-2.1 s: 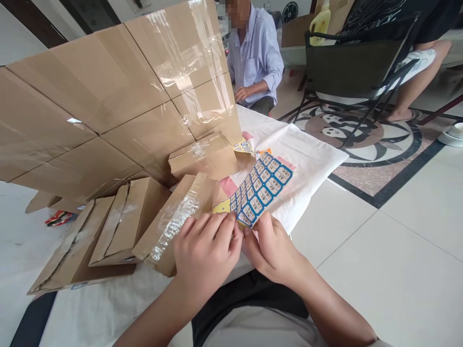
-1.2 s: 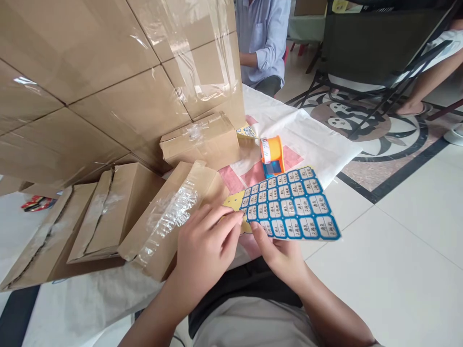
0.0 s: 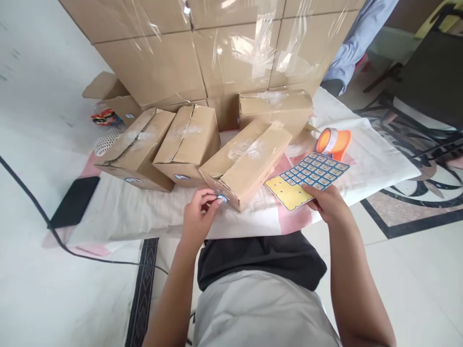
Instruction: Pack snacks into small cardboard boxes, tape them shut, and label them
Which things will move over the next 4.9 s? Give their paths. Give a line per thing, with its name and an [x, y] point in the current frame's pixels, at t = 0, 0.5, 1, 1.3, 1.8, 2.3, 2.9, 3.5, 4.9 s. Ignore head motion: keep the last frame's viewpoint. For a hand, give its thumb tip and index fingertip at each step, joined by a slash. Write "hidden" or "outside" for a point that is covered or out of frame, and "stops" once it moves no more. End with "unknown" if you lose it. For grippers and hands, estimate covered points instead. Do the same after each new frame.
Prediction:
yellow sheet of blue-bordered labels: [305, 179] [307, 182] [291, 185] [289, 185] [289, 185] [289, 185] [294, 182] [295, 190] [307, 187]
small taped cardboard box: [247, 162] [247, 162] [252, 158] [257, 158] [320, 156] [400, 103] [339, 79] stops
small blue-bordered label: [222, 199] [232, 184] [234, 187] [244, 193] hidden hidden [338, 90] stops
left hand: [220, 200]/[213, 195] [222, 189]/[210, 189] [232, 189]/[213, 172] [241, 188]/[229, 182] [265, 164]/[263, 141] [303, 121]/[307, 91] [293, 207]/[289, 175] [283, 206]/[284, 192] [291, 196]/[299, 190]
right hand: [300, 186]/[308, 187] [297, 189]/[305, 190] [294, 185]/[297, 172] [289, 168]/[307, 138] [387, 164]/[364, 136] [379, 109]/[455, 94] [333, 188]/[328, 189] [290, 200]/[284, 202] [302, 196]/[295, 188]

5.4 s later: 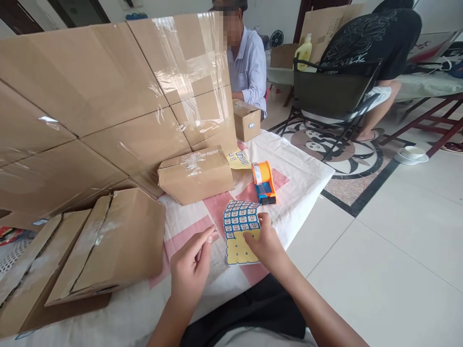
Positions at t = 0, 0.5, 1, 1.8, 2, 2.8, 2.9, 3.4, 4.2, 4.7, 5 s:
yellow sheet of blue-bordered labels: [242, 231] [237, 224] [237, 224] [237, 224] [237, 224] [237, 224] [237, 224] [237, 224] [225, 235] [232, 242] [220, 251]
small taped cardboard box: [195, 174] [195, 174] [206, 174] [197, 178] [195, 181] [245, 147] [267, 126] [252, 124] [245, 123] stops
small blue-bordered label: [215, 234] [226, 230] [198, 165] [232, 171] [226, 180] [267, 175] [290, 149] [260, 137] [245, 130] stops
left hand: [208, 242]/[216, 229] [219, 232]/[221, 222] [203, 168]/[202, 163] [205, 185]/[204, 166] [201, 191]/[199, 173] [219, 155]/[245, 139] [250, 132]/[271, 120] [198, 199]/[203, 190] [233, 257]/[207, 230] [221, 271]/[213, 246] [220, 266]/[212, 247]
right hand: [244, 233]/[251, 220] [235, 229]/[233, 227] [240, 178]/[240, 182] [237, 168]/[237, 173] [230, 176]/[231, 181] [274, 169]/[287, 121] [288, 150]/[310, 102] [255, 143]/[266, 119] [231, 242]/[240, 224] [221, 264]/[219, 243] [228, 263]/[222, 262]

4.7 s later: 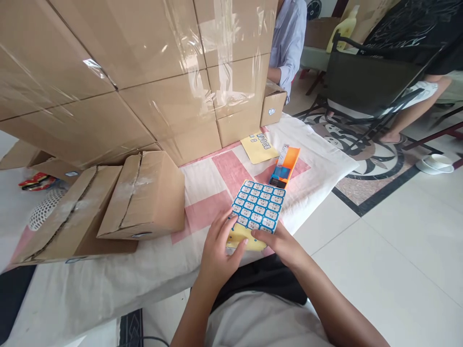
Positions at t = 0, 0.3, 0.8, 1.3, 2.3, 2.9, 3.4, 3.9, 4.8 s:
yellow sheet of blue-bordered labels: [255, 214] [244, 220] [250, 228] [249, 191] stops
small taped cardboard box: [143, 196] [143, 196] [143, 196] [143, 196] [152, 195] [175, 188] [329, 100] [278, 104] [278, 104]
small taped cardboard box: [72, 216] [72, 216] [72, 216] [72, 216] [72, 216] [72, 216] [72, 216] [72, 216] [135, 244]
small blue-bordered label: hidden hidden [254, 225] [209, 210] [155, 234] [187, 224] [328, 128] [279, 113] [279, 113]
left hand: [243, 238]/[239, 215] [244, 232]/[238, 215] [251, 230]/[259, 225] [212, 221]/[214, 214] [132, 238]/[126, 222] [163, 239]/[156, 222] [333, 110]/[351, 95] [172, 188]/[168, 179] [97, 290]/[96, 268]
right hand: [248, 230]/[244, 213] [256, 229]/[248, 229] [260, 232]/[257, 247] [264, 189]/[262, 192] [151, 237]/[157, 250] [179, 230]/[185, 203] [345, 120]/[352, 98] [290, 109]/[296, 106] [182, 249]/[169, 183]

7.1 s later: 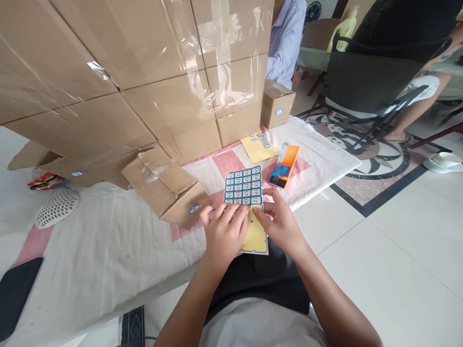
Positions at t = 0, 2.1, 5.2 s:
yellow sheet of blue-bordered labels: [246, 204] [239, 181] [239, 181]
small taped cardboard box: [166, 188] [167, 174] [274, 100]
left hand: [244, 210]/[248, 210] [188, 212]/[175, 199] [71, 205]/[61, 189]
right hand: [252, 209]/[257, 198] [201, 204]/[200, 173] unknown

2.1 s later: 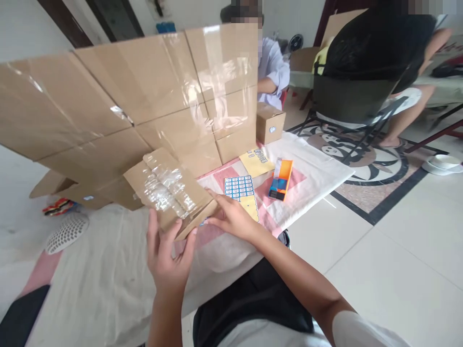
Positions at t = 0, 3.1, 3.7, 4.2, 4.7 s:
small taped cardboard box: [171, 193] [266, 120] stops
small cardboard box with flaps: [69, 191] hidden [166, 209] stops
colorful snack bag: [59, 206] [59, 206] [98, 201] [151, 193] [147, 191]
left hand: [191, 229]/[179, 216] [81, 228]/[74, 212] unknown

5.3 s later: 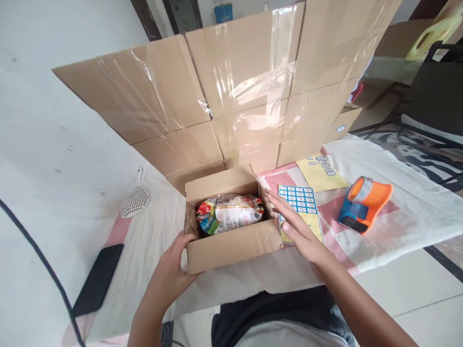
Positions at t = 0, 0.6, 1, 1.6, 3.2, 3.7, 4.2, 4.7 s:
small cardboard box with flaps: [230, 220] [231, 204] [231, 213] [235, 209] [247, 201] stops
orange and blue tape dispenser: [364, 204] [364, 204] [364, 204] [364, 204] [388, 233] [352, 207] [368, 214] [368, 214]
left hand: [201, 260]/[196, 239] [200, 200]/[187, 179] [201, 210]/[191, 190] [238, 231]/[230, 203] [327, 258]/[326, 270] [290, 230]/[293, 236] [281, 232]/[278, 234] [264, 208]/[256, 177]
right hand: [274, 224]/[263, 201] [273, 213]/[267, 172] [276, 207]/[268, 178] [333, 213]/[330, 204] outside/[430, 224] [346, 216]/[343, 209] [283, 231]/[287, 235] [281, 180]/[286, 187]

